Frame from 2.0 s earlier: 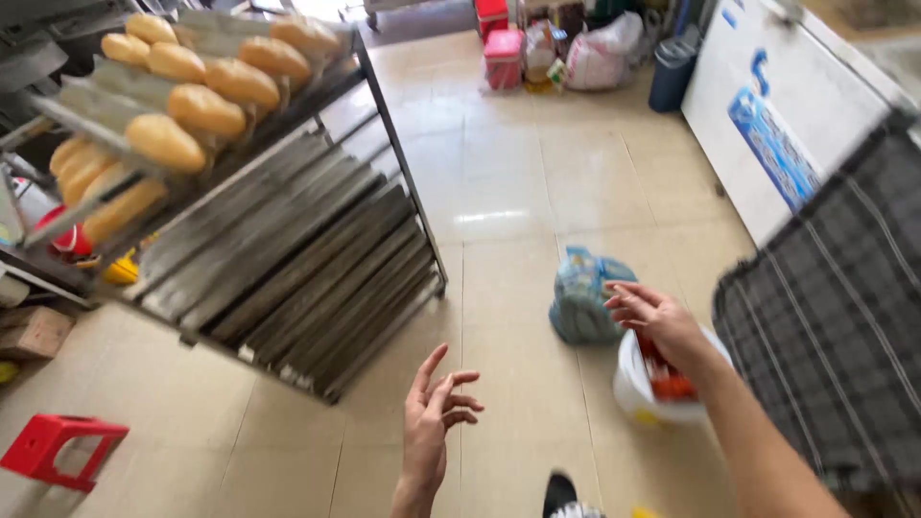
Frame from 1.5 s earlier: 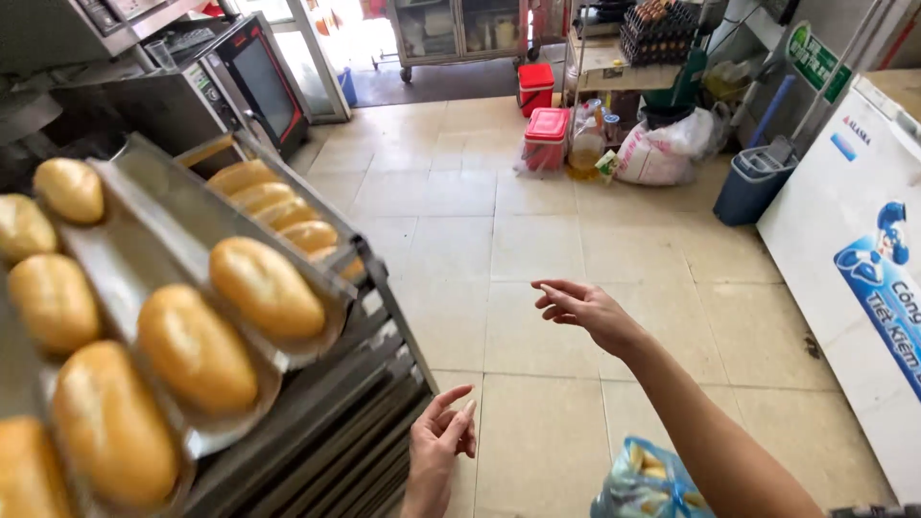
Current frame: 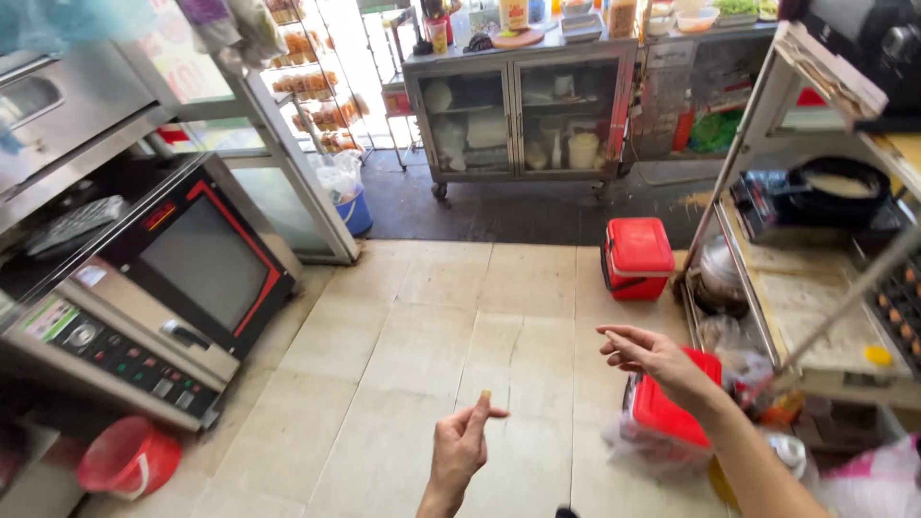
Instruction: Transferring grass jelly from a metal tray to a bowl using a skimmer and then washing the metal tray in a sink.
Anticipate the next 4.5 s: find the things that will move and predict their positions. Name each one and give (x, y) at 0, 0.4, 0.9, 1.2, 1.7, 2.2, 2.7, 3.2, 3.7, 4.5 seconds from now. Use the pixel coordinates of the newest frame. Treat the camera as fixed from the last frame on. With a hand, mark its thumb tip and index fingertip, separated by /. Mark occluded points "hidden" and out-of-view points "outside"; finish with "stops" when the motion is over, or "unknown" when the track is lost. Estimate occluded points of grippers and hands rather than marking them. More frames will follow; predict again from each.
rectangular metal tray: (581, 26) (581, 26) (581, 26) (581, 26) (581, 26) (584, 21) (477, 25) (359, 50) (306, 52) (236, 54)
left hand: (484, 401)/(504, 421) (435, 261)/(444, 266) (449, 126)/(457, 134) (465, 78)/(469, 83) (463, 46)/(466, 50) (481, 24)/(485, 27) (436, 10)/(446, 20) (355, 60)/(356, 65) (326, 60)/(324, 66) (251, 50)/(248, 58)
right hand: (616, 338)/(599, 333) (547, 164)/(539, 169) (547, 82)/(542, 88) (556, 55)/(552, 59) (565, 31)/(563, 38) (587, 36)/(586, 38) (513, 26)/(511, 29) (374, 36)/(373, 42) (303, 39)/(298, 45) (249, 51)/(244, 57)

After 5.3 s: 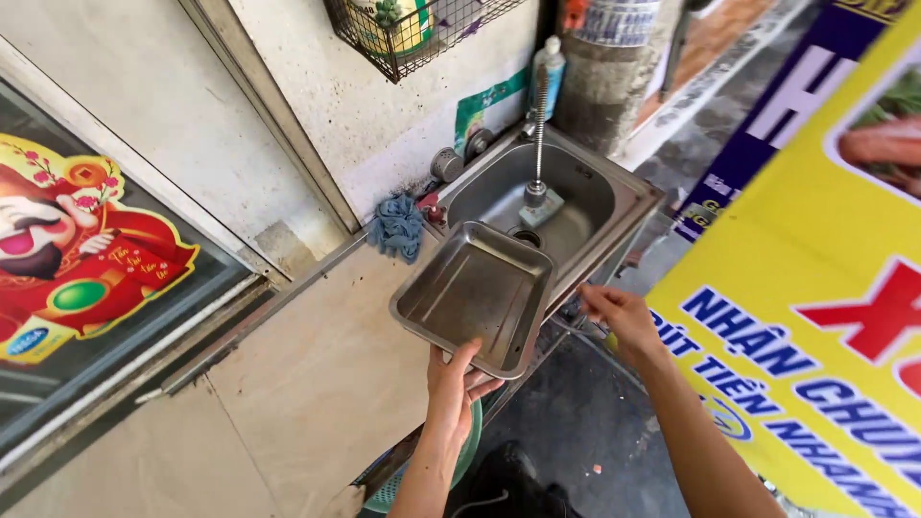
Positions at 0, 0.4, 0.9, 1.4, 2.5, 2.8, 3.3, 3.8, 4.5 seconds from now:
rectangular metal tray: (473, 298) (501, 219) (527, 204) (537, 221) (527, 239) stops
pale blue sponge: (541, 210) (541, 210) (545, 217) (596, 1) hidden hidden hidden hidden hidden
flexible metal faucet sprayer: (538, 161) (538, 161) (538, 161) (538, 161) (538, 161) (538, 161) (538, 161) (523, 148) (530, 150)
left hand: (473, 346)/(450, 326) (504, 258)/(483, 258) (512, 235)/(471, 244) (508, 249)/(479, 249) (513, 272)/(516, 275) (524, 244)/(526, 242) (504, 245)/(510, 239) (490, 266)/(468, 273) (489, 250)/(480, 263)
right hand: (590, 294)/(580, 295) (565, 220)/(565, 208) (563, 220)/(554, 205) (615, 17)/outside (529, 156)/(527, 118) (527, 151)/(521, 140) (504, 230)/(508, 237) (514, 203)/(497, 189) (415, 254)/(404, 242)

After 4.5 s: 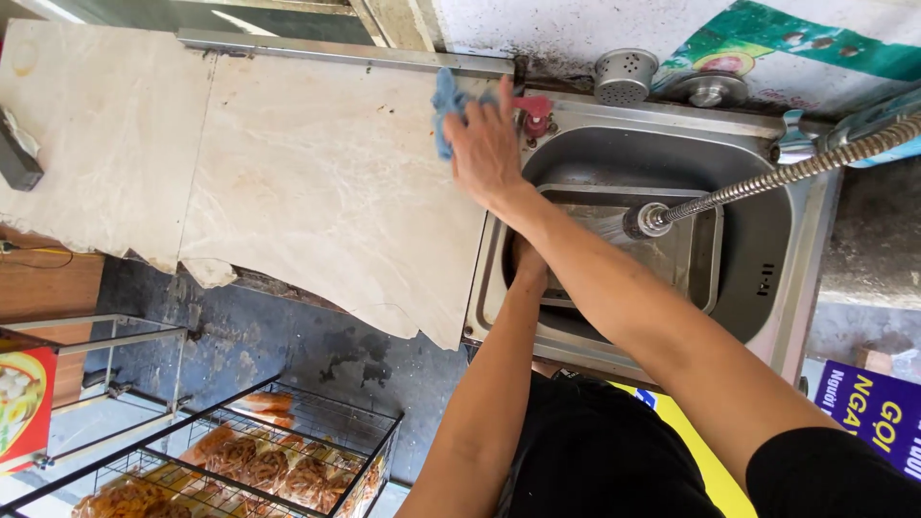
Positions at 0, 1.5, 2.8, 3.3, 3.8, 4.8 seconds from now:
blue cleaning cloth: (460, 112) (681, 196) (558, 189) (630, 251) (567, 269) (591, 209)
left hand: (561, 218)/(550, 213) (547, 221)/(522, 228) (532, 218)/(531, 228) (589, 206)/(592, 199) (596, 218)/(617, 223) (545, 231)/(525, 228)
right hand: (460, 150)/(461, 125) (680, 223)/(680, 213) (554, 211)/(556, 186) (643, 235)/(633, 228) (576, 279)/(569, 259) (605, 231)/(600, 210)

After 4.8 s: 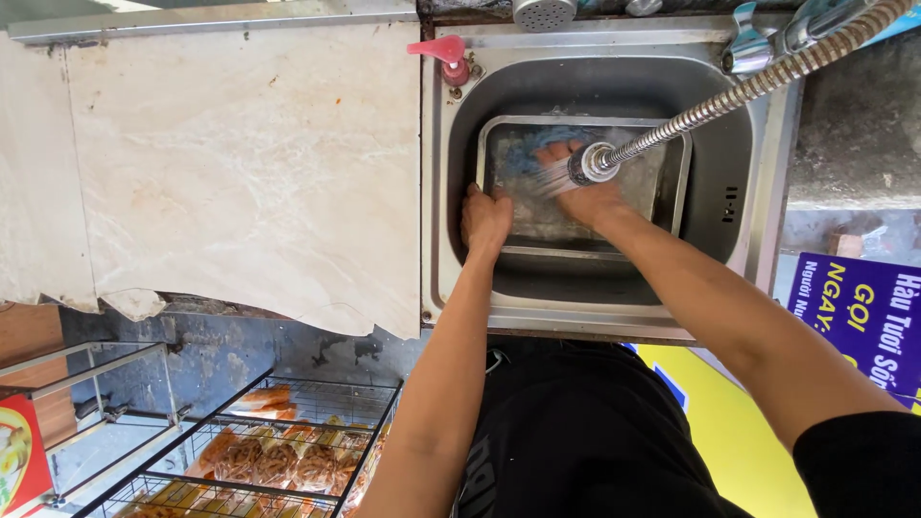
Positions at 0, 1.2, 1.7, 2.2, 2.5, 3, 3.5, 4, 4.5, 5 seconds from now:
rectangular metal tray: (581, 187) (579, 192) (579, 195) (540, 201) (509, 189) (522, 194) (550, 167) (578, 211) (513, 220) (511, 214)
blue cleaning cloth: (544, 152) (570, 158) (570, 227) (644, 148) (636, 245) (640, 269) stops
flexible metal faucet sprayer: (673, 127) (673, 127) (673, 127) (673, 127) (673, 127) (676, 129) (710, 113) (742, 143) (686, 142) (662, 135)
left hand: (497, 188)/(477, 187) (497, 196)/(476, 192) (493, 201)/(474, 193) (505, 224)/(481, 181) (443, 225)/(444, 158) (461, 188)/(450, 163) (494, 182)/(490, 148) (493, 238)/(562, 207) (432, 237)/(415, 208) (420, 207)/(454, 198)
right hand: (561, 176)/(553, 153) (564, 190)/(566, 158) (548, 238)/(554, 208) (587, 186)/(593, 162) (620, 230)/(629, 224) (570, 205)/(576, 147) (606, 182)/(617, 149) (665, 234)/(668, 208) (596, 199)/(588, 181) (556, 197)/(546, 161)

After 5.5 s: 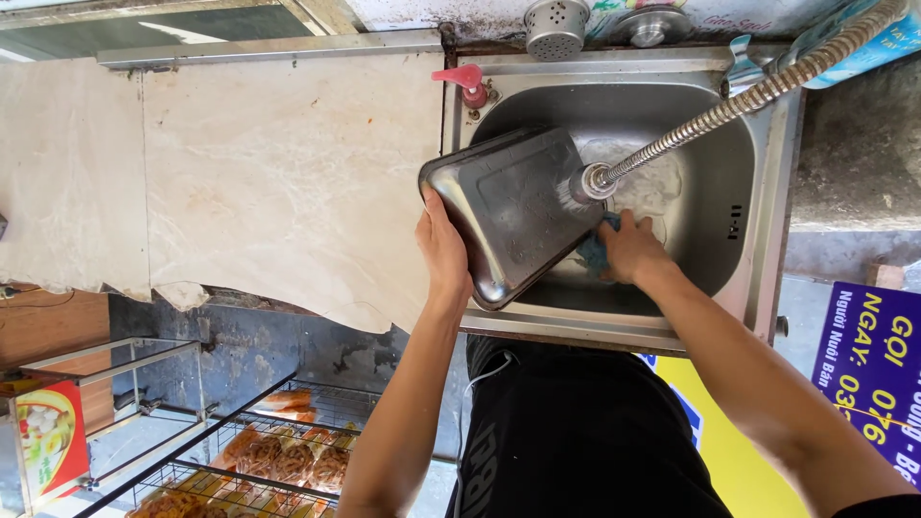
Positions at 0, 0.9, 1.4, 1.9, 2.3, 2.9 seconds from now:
rectangular metal tray: (512, 213) (581, 209) (581, 218) (582, 216) (580, 214) (492, 217)
blue cleaning cloth: (602, 245) (544, 205) (615, 149) (564, 225) (658, 148) (646, 231)
left hand: (425, 190)/(463, 192) (478, 178)/(504, 182) (477, 176)/(490, 168) (480, 169)/(520, 167) (496, 178)/(500, 181) (463, 171)/(465, 181)
right hand: (602, 275)/(604, 233) (506, 243)/(511, 204) (603, 148)/(612, 137) (526, 245)/(568, 209) (636, 159)/(664, 140) (677, 118)/(691, 114)

